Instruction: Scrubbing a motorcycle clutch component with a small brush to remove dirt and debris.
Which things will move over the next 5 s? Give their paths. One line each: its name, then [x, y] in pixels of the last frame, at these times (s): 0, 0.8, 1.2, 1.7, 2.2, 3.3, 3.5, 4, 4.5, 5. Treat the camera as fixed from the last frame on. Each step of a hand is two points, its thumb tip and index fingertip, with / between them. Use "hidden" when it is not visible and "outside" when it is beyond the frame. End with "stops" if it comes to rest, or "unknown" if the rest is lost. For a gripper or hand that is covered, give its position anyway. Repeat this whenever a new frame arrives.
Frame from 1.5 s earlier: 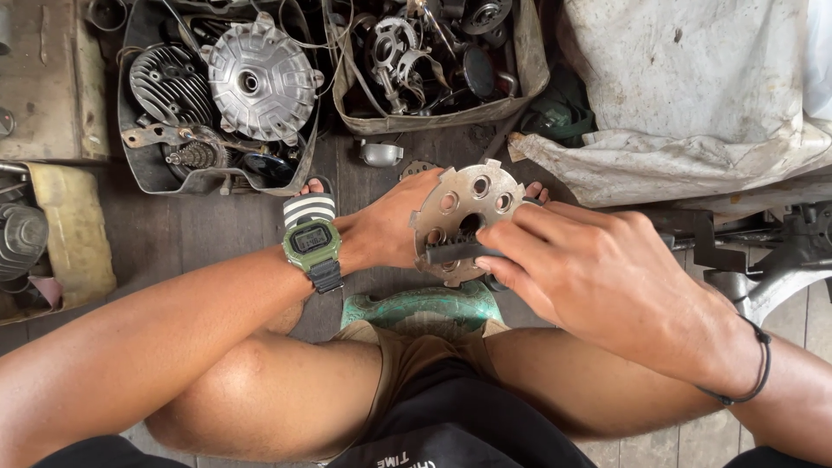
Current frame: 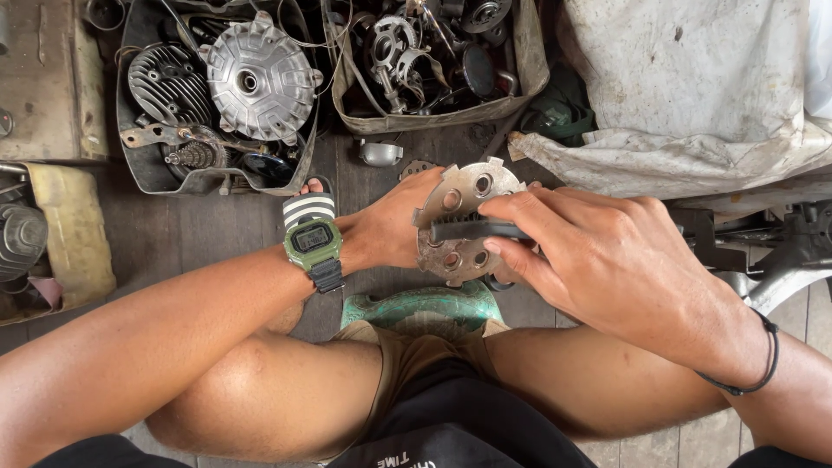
small black brush: [486, 229] [486, 225] [491, 217] [488, 220] [481, 231] [475, 232] [467, 252] [470, 242] [481, 225] [463, 257]
left hand: [465, 250]/[478, 203] [463, 245]/[468, 210] [463, 237]/[457, 223] [464, 236]/[466, 214] [450, 243]/[452, 221] [467, 247]/[451, 224] [473, 259]/[455, 225] [470, 250]/[449, 225] [462, 240]/[462, 216] [472, 264]/[452, 226]
right hand: [499, 239]/[502, 213] [501, 234]/[508, 220] [505, 229]/[515, 214] [501, 235]/[511, 223] [497, 241]/[503, 226] [487, 244]/[500, 234] [481, 258]/[490, 246] [480, 254]/[496, 240] [491, 240]/[499, 225] [476, 260]/[492, 250]

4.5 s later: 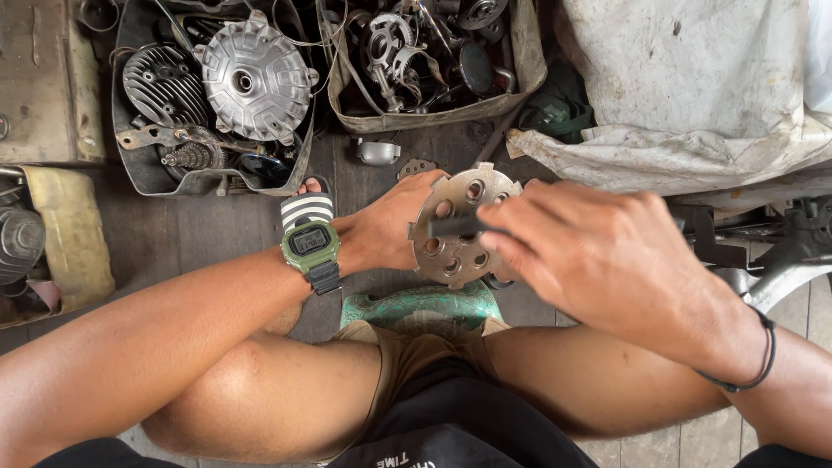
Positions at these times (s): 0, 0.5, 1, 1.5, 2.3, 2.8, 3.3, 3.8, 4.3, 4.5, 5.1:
small black brush: [478, 225] [461, 257] [468, 243] [476, 232] [474, 233] [465, 251] [477, 228] [462, 257] [476, 232] [478, 233] [456, 261]
left hand: [460, 239]/[461, 214] [470, 263]/[451, 225] [464, 247]/[446, 224] [463, 233]/[457, 217] [464, 238]/[453, 225] [459, 238]/[447, 225] [462, 240]/[452, 226] [451, 237]/[442, 223] [471, 240]/[454, 221] [465, 249]/[444, 225] [445, 234]/[437, 225]
right hand: [489, 239]/[496, 224] [474, 260]/[490, 250] [480, 251]/[492, 236] [489, 242]/[501, 228] [488, 248]/[497, 234] [479, 259]/[496, 246] [488, 244]/[495, 227] [476, 264]/[491, 251] [489, 247]/[507, 235] [487, 242]/[500, 228] [471, 269]/[476, 242]

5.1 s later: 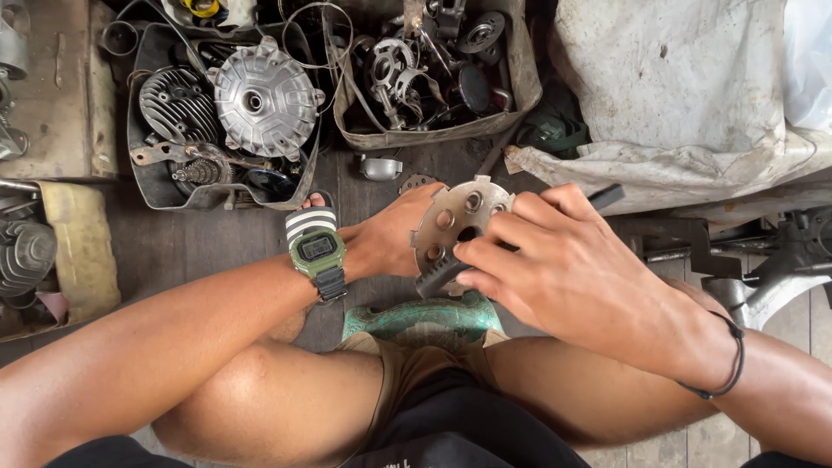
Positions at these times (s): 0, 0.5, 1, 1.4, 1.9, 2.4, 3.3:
round metal clutch plate with holes: [464, 230] [464, 231] [462, 225] [475, 235] [484, 232] [488, 246] [479, 213]
small black brush: [455, 268] [483, 227] [469, 253] [491, 250] [504, 246] [506, 245] [499, 234]
left hand: [444, 245]/[437, 237] [464, 260]/[443, 242] [467, 253]/[449, 236] [480, 261]/[475, 243] [484, 268]/[470, 238] [504, 267]/[521, 213] [479, 243]/[477, 214]
right hand: [469, 275]/[473, 250] [471, 256]/[498, 222] [464, 269]/[500, 238] [477, 272]/[516, 239] [491, 259]/[544, 242] [505, 262]/[548, 240] [515, 245]/[532, 232]

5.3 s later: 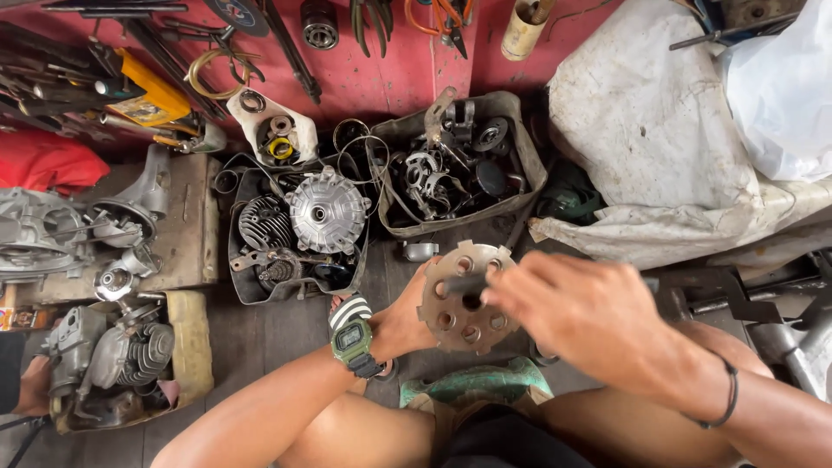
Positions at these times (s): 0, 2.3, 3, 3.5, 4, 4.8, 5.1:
round metal clutch plate with holes: [471, 298] [440, 256] [439, 260] [444, 256] [447, 260] stops
small black brush: [481, 282] [481, 266] [475, 285] [497, 253] [493, 265] [483, 282] [486, 264]
left hand: [491, 301]/[503, 274] [419, 227]/[458, 229] [417, 226]/[453, 226] [417, 227]/[461, 225] [429, 231]/[464, 227] [447, 266]/[458, 240] [453, 258]/[466, 243]
right hand: [488, 295]/[507, 286] [483, 290]/[499, 276] [484, 295]/[501, 283] [499, 276]/[516, 265] [496, 294]/[515, 280] [495, 291]/[509, 280] [497, 280]/[512, 267]

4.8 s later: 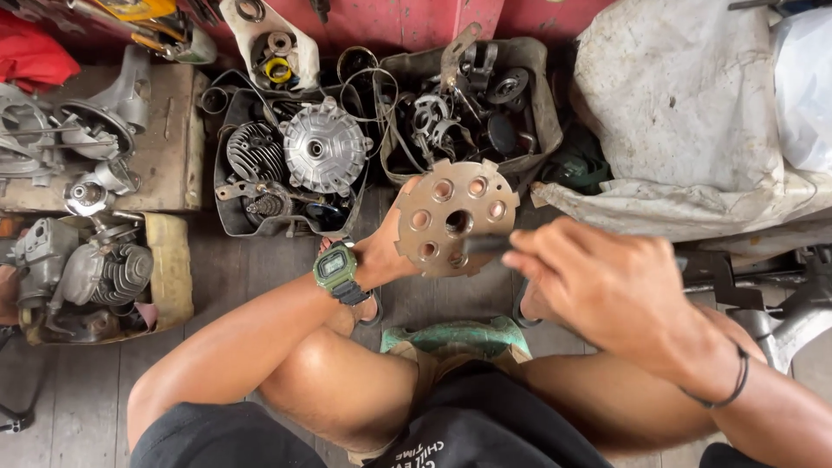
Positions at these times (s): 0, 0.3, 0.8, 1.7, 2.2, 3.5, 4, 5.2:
small black brush: [501, 243] [506, 225] [506, 224] [521, 204] [519, 211] [533, 203] [513, 223] [511, 223]
left hand: [457, 223]/[470, 198] [465, 216]/[481, 201] [470, 242]/[489, 208] [465, 205]/[490, 200] [466, 225]/[489, 196] [469, 234]/[495, 199] [472, 255]/[489, 210] [465, 210]/[483, 205]
right hand: [513, 253]/[529, 244] [517, 242]/[534, 231] [515, 236]/[534, 227] [526, 222]/[549, 219] [524, 227]/[547, 223] [527, 238]/[552, 221] [518, 247]/[541, 237] [522, 236]/[549, 233]

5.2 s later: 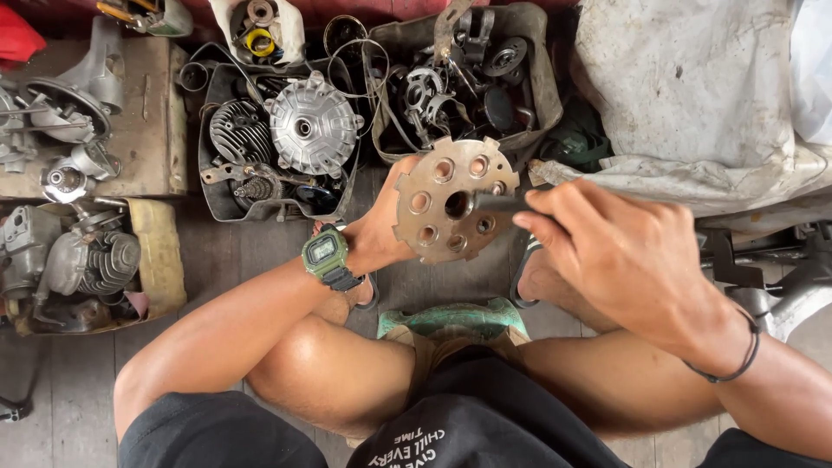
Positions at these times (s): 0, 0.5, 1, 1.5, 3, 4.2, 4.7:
small black brush: [512, 204] [505, 206] [493, 200] [489, 221] [504, 195] [503, 190] [487, 218]
left hand: [463, 190]/[482, 185] [478, 215]/[450, 201] [482, 220]/[446, 206] [461, 228]/[439, 207] [459, 225]/[440, 210] [465, 226]/[440, 207] [456, 222]/[439, 204]
right hand: [524, 218]/[553, 214] [517, 211]/[549, 218] [555, 199]/[513, 199] [512, 238]/[513, 229] [538, 199]/[533, 201] [514, 172]/[544, 201] [503, 223]/[521, 232]

